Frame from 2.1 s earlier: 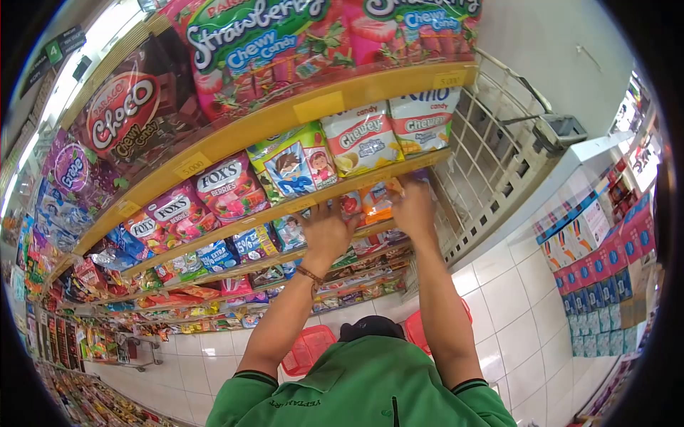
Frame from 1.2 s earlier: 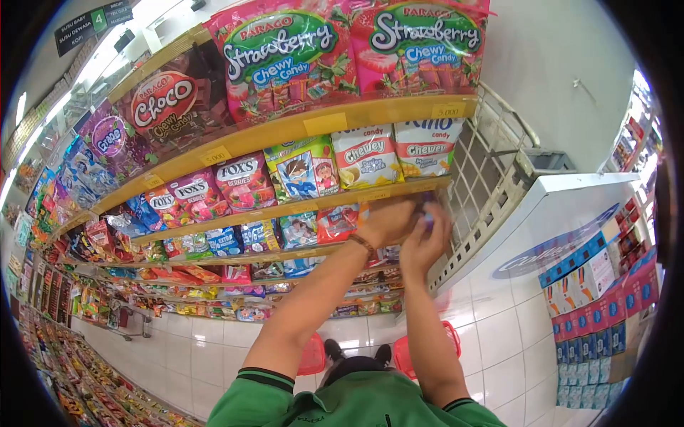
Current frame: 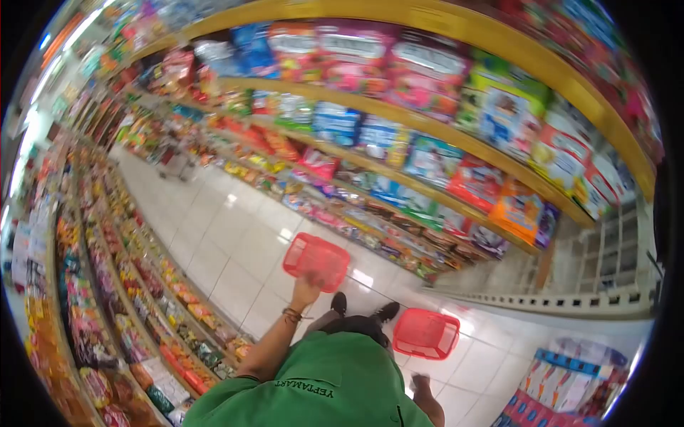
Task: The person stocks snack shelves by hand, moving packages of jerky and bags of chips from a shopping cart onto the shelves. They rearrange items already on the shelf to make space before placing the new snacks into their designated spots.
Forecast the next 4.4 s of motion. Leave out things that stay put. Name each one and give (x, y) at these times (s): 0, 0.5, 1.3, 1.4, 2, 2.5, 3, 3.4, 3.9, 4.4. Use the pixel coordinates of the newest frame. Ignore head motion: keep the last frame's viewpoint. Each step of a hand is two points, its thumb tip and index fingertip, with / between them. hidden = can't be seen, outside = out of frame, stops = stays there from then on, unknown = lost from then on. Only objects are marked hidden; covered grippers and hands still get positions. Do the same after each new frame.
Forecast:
red-handled shopping cart: (166, 153) (166, 153) (166, 153) (166, 153) (166, 153) (166, 153) (166, 153) (166, 153) (166, 153) (130, 134)
left hand: (321, 280)/(319, 277) (263, 335)/(262, 337) (50, 260)/(51, 240) (46, 240)/(52, 226) (56, 194)/(62, 184) (58, 177)/(62, 169) (63, 157)/(67, 149) (65, 152)/(70, 147) (64, 152)/(67, 148) (78, 135)/(80, 133)
right hand: (410, 368)/(410, 369) (381, 315)/(382, 313) (284, 263)/(290, 263) (273, 252)/(277, 253) (199, 195)/(201, 195) (177, 183)/(178, 185) (162, 171)/(165, 172) (144, 162)/(145, 162) (136, 160)/(137, 160) (128, 145)/(130, 144)

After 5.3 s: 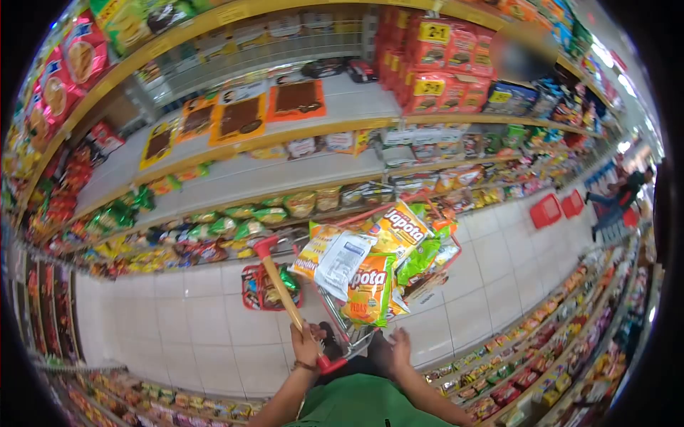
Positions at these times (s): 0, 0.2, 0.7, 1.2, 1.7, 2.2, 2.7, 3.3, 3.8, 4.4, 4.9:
red-handled shopping cart: (358, 275) (371, 274) (410, 287) (436, 303) (443, 305) (443, 272) (452, 244) (459, 246) stops
left hand: (305, 324)/(305, 323) (334, 343)/(327, 337) (339, 298)/(338, 277) (408, 372)/(402, 344) (436, 369)/(434, 357) (402, 336)/(397, 325) (366, 278)/(361, 270) (309, 279)/(317, 275) (324, 278)/(327, 273) (327, 249)/(335, 257) (317, 261)/(319, 262)
right hand: (396, 330)/(399, 327) (365, 362)/(379, 347) (432, 379)/(443, 356) (501, 350)/(504, 334) (512, 341)/(526, 339) (544, 269)/(546, 266) (434, 280)/(433, 283) (436, 278)/(425, 287) (397, 272)/(397, 273) (396, 268)/(398, 274) (368, 235)/(355, 241)

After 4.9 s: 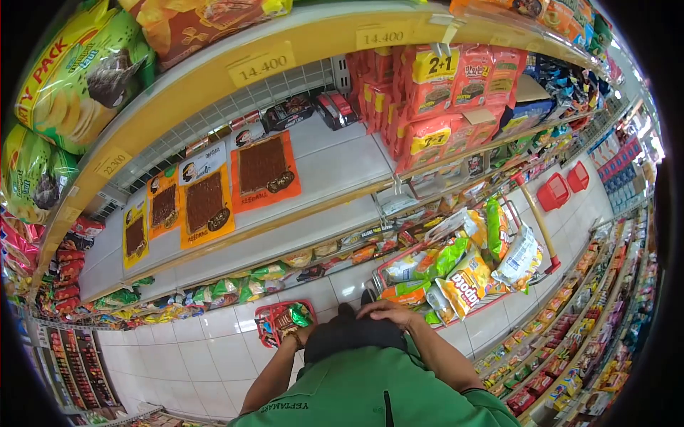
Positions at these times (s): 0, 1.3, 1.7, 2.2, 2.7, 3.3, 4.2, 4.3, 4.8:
red-orange jerky pack: hidden hidden hidden (449, 230) (378, 255) (340, 190) (259, 181) stops
black and red seaweed packs: (336, 109) (336, 109) (336, 109) (336, 109) (336, 109) hidden hidden hidden (346, 120)
left hand: (324, 328)/(327, 326) (328, 326)/(321, 309) (321, 338)/(314, 315) (372, 274)/(362, 240) (360, 270)/(360, 261) (252, 198)/(255, 183) (241, 199)/(225, 190) (243, 197)/(223, 187) (338, 127)/(328, 104)
right hand: (371, 318)/(359, 318) (389, 297)/(388, 293) (433, 244)/(430, 233) (465, 221)/(464, 219) (414, 227)/(433, 191) (346, 224)/(356, 190) (297, 110)/(292, 98) (302, 101)/(297, 90) (346, 116)/(353, 117)

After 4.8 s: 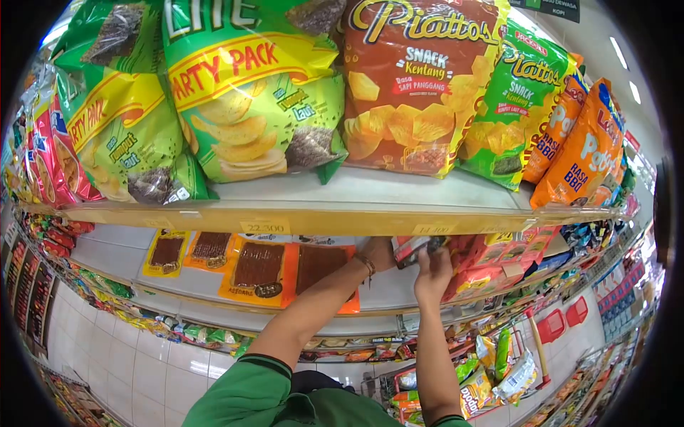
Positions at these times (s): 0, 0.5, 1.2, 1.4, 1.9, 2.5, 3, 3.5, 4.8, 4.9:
small orange jerky pack: (210, 248) (210, 248) (210, 248) (210, 248) (210, 248) (210, 251) (208, 262) stops
black and red seaweed packs: (415, 249) (421, 269) (428, 268) (426, 277) stops
left hand: (404, 251)/(402, 228) (409, 242)/(412, 234) (420, 242)/(415, 238) (420, 256)/(408, 241) (262, 283)/(259, 263) (219, 272)/(220, 261) (203, 273)/(192, 254) (303, 279)/(291, 257) (289, 273)/(288, 265) (290, 282)/(288, 273)
right hand: (422, 250)/(427, 252) (415, 275)/(425, 275) (419, 275)/(427, 264) (417, 289)/(427, 277) (329, 305)/(339, 277) (322, 295)/(345, 263) (329, 295)/(347, 271) (346, 284)/(359, 262) (352, 281)/(360, 268) (349, 284)/(358, 272)

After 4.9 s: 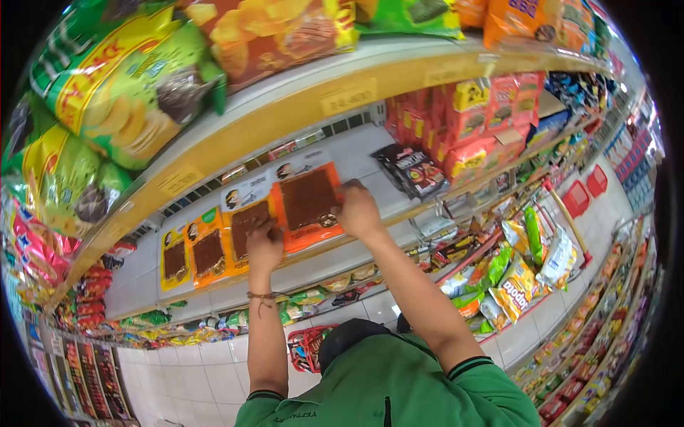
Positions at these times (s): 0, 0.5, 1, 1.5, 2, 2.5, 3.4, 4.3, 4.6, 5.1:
red-orange jerky pack: (308, 200) (309, 199) (340, 191) stops
large yellow-orange jerky pack: (249, 223) (251, 222) (270, 218) (268, 221) (273, 218) stops
small orange jerky pack: (207, 249) (207, 249) (207, 249) (207, 249) (223, 241) stops
left hand: (280, 231)/(277, 222) (283, 234)/(280, 225) (294, 231)/(291, 217) (290, 233)/(283, 216) (242, 251)/(235, 232) (203, 264)/(186, 257) (225, 273)/(211, 266) (348, 303)/(345, 300) (297, 326)/(295, 324) (332, 330)/(331, 327)
right hand: (336, 209)/(341, 192) (329, 208)/(343, 181) (366, 200)/(364, 176) (358, 204)/(354, 176) (349, 205)/(349, 170) (351, 203)/(351, 163) (407, 260)/(408, 244) (522, 294)/(528, 275) (492, 289)/(496, 265) (493, 283)/(492, 270)

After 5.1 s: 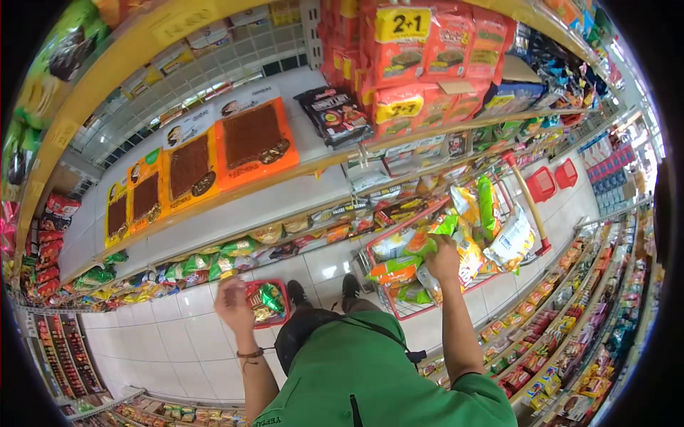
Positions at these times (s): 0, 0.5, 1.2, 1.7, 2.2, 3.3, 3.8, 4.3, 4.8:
red-handled shopping cart: (454, 243) (454, 243) (447, 253) (441, 254) (416, 277) (342, 304) (298, 306) stops
green and orange Japota chip bag: (438, 235) (443, 234) (312, 297) (211, 333) (203, 343) (188, 323) (179, 303) (166, 299) (190, 312)
left hand: (242, 286)/(240, 282) (319, 291)/(318, 278) (299, 297)/(303, 296) (203, 338)/(206, 331) (192, 346)/(200, 340) (182, 329)/(179, 320) (168, 312)/(164, 290) (150, 309)/(152, 293) (152, 320)/(154, 311)
right hand: (431, 254)/(431, 239) (456, 249)/(464, 236) (374, 299)/(379, 278) (380, 293)/(391, 282) (352, 311)/(361, 304) (281, 339)/(291, 329) (185, 312)/(186, 292) (165, 299)/(170, 285) (183, 318)/(196, 302)

